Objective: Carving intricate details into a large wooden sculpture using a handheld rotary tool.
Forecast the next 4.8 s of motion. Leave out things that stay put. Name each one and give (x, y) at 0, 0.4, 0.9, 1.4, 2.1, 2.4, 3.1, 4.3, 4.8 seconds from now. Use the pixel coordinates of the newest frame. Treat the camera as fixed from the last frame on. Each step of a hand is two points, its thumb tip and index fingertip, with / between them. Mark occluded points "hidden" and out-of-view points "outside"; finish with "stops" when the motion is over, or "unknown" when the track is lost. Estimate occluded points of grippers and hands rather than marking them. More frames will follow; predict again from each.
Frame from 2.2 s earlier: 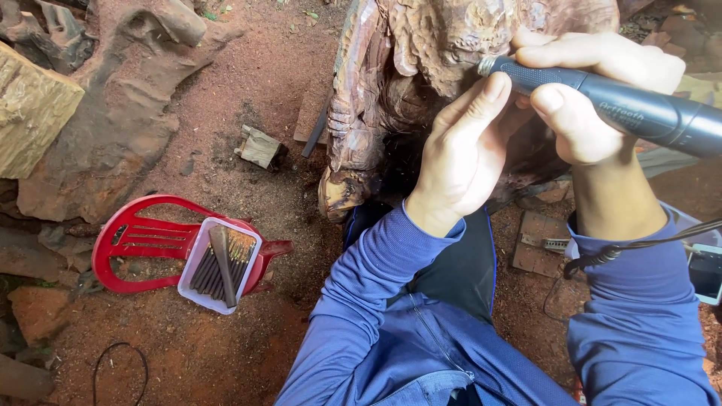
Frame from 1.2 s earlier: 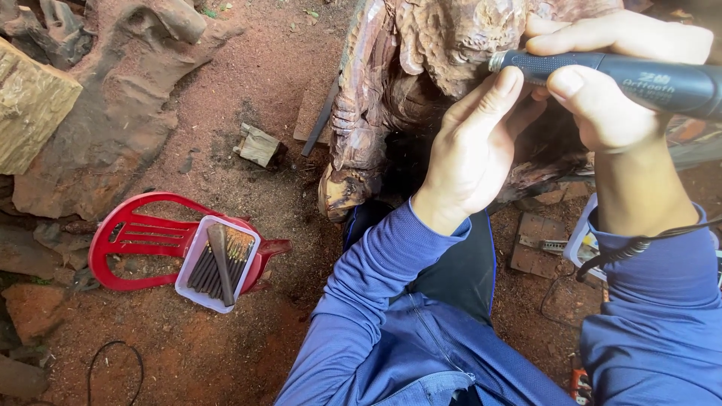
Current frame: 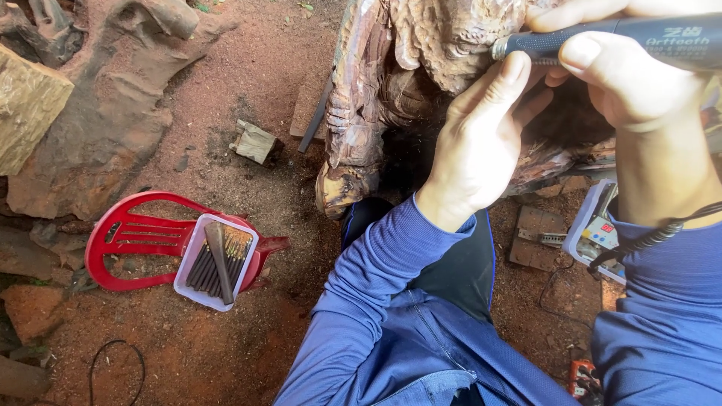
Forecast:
black handheld rotary tool: (637, 41) (633, 49) (617, 87) (602, 109) (560, 145) (559, 146) (415, 190) (421, 85) (424, 85)
left hand: (513, 69)/(541, 52) (508, 74)/(540, 59) (498, 78)/(529, 71) (489, 84)/(528, 69) (481, 96)/(519, 90) (483, 96)/(517, 91) (414, 146)/(441, 152) (418, 86)/(418, 92) (424, 88)/(421, 93)
right hand: (571, 45)/(559, 13) (566, 54)/(554, 19) (546, 82)/(543, 35) (521, 100)/(527, 52) (501, 130)/(512, 79) (502, 132)/(515, 78) (437, 229)/(449, 174) (375, 155)/(385, 110) (375, 156)/(382, 121)

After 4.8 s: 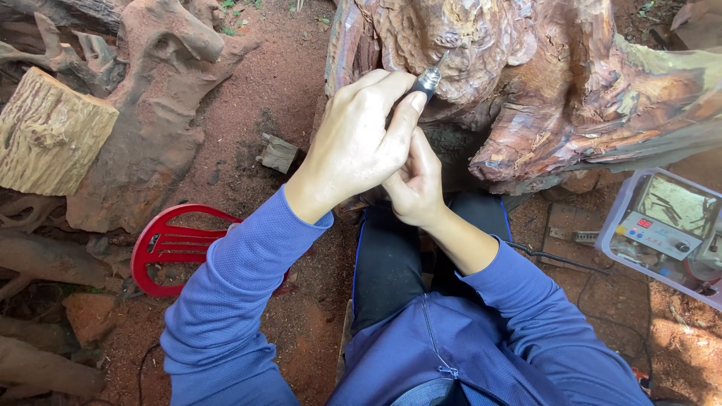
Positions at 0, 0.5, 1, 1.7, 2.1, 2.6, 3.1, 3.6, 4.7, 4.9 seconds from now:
black handheld rotary tool: (415, 95) (419, 90) (456, 173) (515, 179) (544, 157) (543, 131) (543, 130) (562, 134) (489, 143) (494, 143)
left hand: (410, 98)/(410, 103) (412, 98)/(410, 108) (450, 143)/(473, 129) (481, 144)/(514, 126) (494, 131)/(521, 94) (485, 99)/(519, 66) (480, 98)/(510, 73) (504, 115)/(521, 97) (456, 88)/(487, 76) (463, 92)/(491, 80)
right hand: (376, 165)/(382, 131) (380, 168)/(384, 143) (456, 207)/(482, 160) (572, 217)/(528, 186) (541, 189)/(528, 114) (509, 139)/(511, 85) (508, 138)/(509, 84) (550, 156)/(547, 89) (448, 149)/(460, 108) (454, 150)/(467, 103)

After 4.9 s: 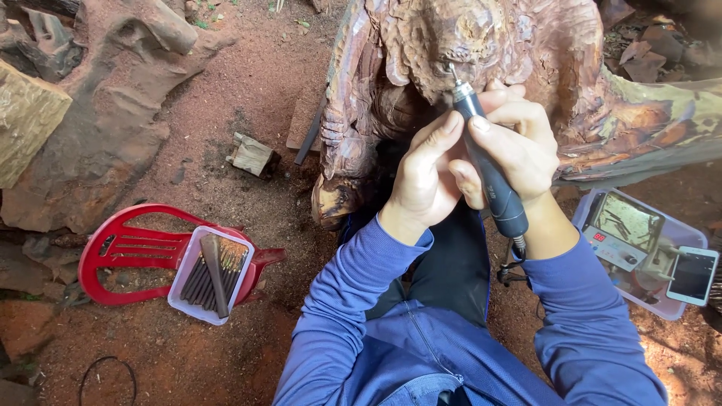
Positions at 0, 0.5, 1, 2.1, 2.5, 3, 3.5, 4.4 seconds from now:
black handheld rotary tool: (490, 162) (603, 130) (639, 95) (615, 67) (614, 74) (612, 81) (609, 84) (613, 61)
left hand: (463, 110)/(490, 101) (530, 134)/(545, 132) (562, 99)/(572, 60) (524, 83)/(554, 67) (518, 86)/(556, 62) (517, 87)/(556, 49) (515, 89)/(550, 56) (523, 84)/(551, 67)
right hand: (449, 166)/(464, 121) (630, 133)/(563, 98) (693, 124)/(630, 65) (632, 85)/(583, 45) (622, 96)/(577, 52) (607, 103)/(572, 55) (602, 107)/(569, 58) (623, 74)/(577, 37)

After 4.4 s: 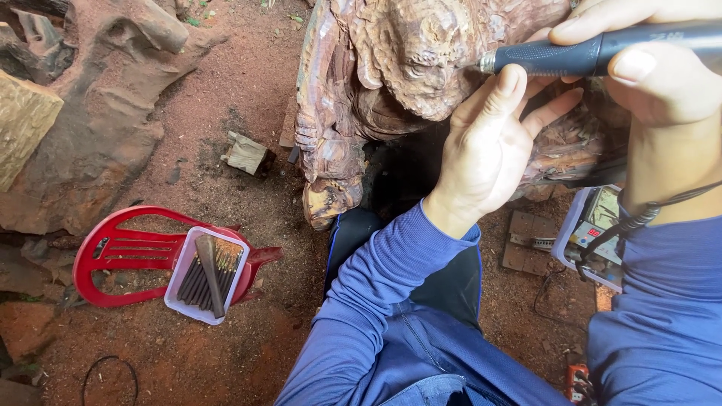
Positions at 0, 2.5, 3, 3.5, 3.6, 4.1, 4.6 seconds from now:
black handheld rotary tool: (604, 53) (568, 14) (570, 14) (628, 73) (617, 153) (463, 178) (444, 149)
left hand: (507, 81)/(535, 63) (519, 55)/(567, 31) (521, 55)/(567, 29) (534, 97)/(559, 60) (534, 126)/(566, 101) (466, 151)/(486, 145) (443, 120)/(464, 153)

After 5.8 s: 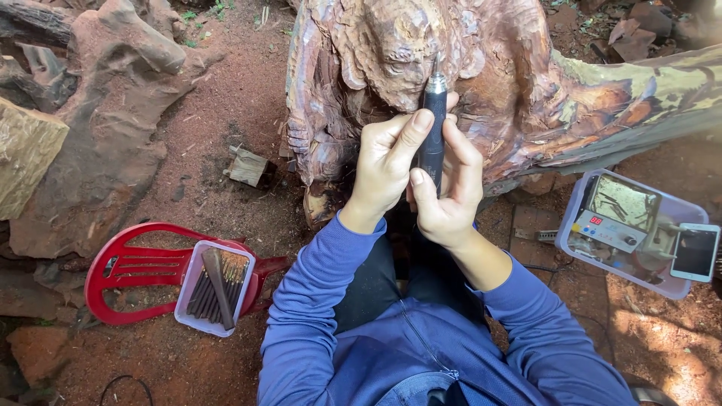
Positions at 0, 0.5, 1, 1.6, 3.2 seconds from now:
black handheld rotary tool: (432, 141) (415, 164) (405, 151) (408, 150) outside
left hand: (431, 108)/(453, 137) (425, 129)/(444, 140) (422, 102)/(420, 150) (418, 106)/(424, 133) (490, 47)/(522, 17)
right hand: (417, 173)/(448, 128) (397, 206)/(448, 141) (379, 211)/(443, 121) (380, 217)/(440, 118) outside

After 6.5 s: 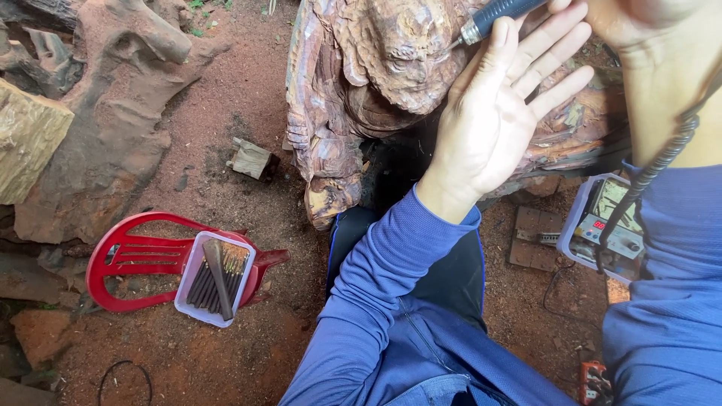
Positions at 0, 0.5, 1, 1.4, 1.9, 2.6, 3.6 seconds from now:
black handheld rotary tool: (513, 7) (526, 3) outside (591, 62) (591, 57) (596, 53) (597, 41)
left hand: (495, 32)/(553, 6) (495, 34)/(559, 8) (490, 44)/(535, 15) (494, 79)/(526, 46) (495, 75)/(526, 41) (495, 77)/(525, 41) (501, 74)/(529, 39)

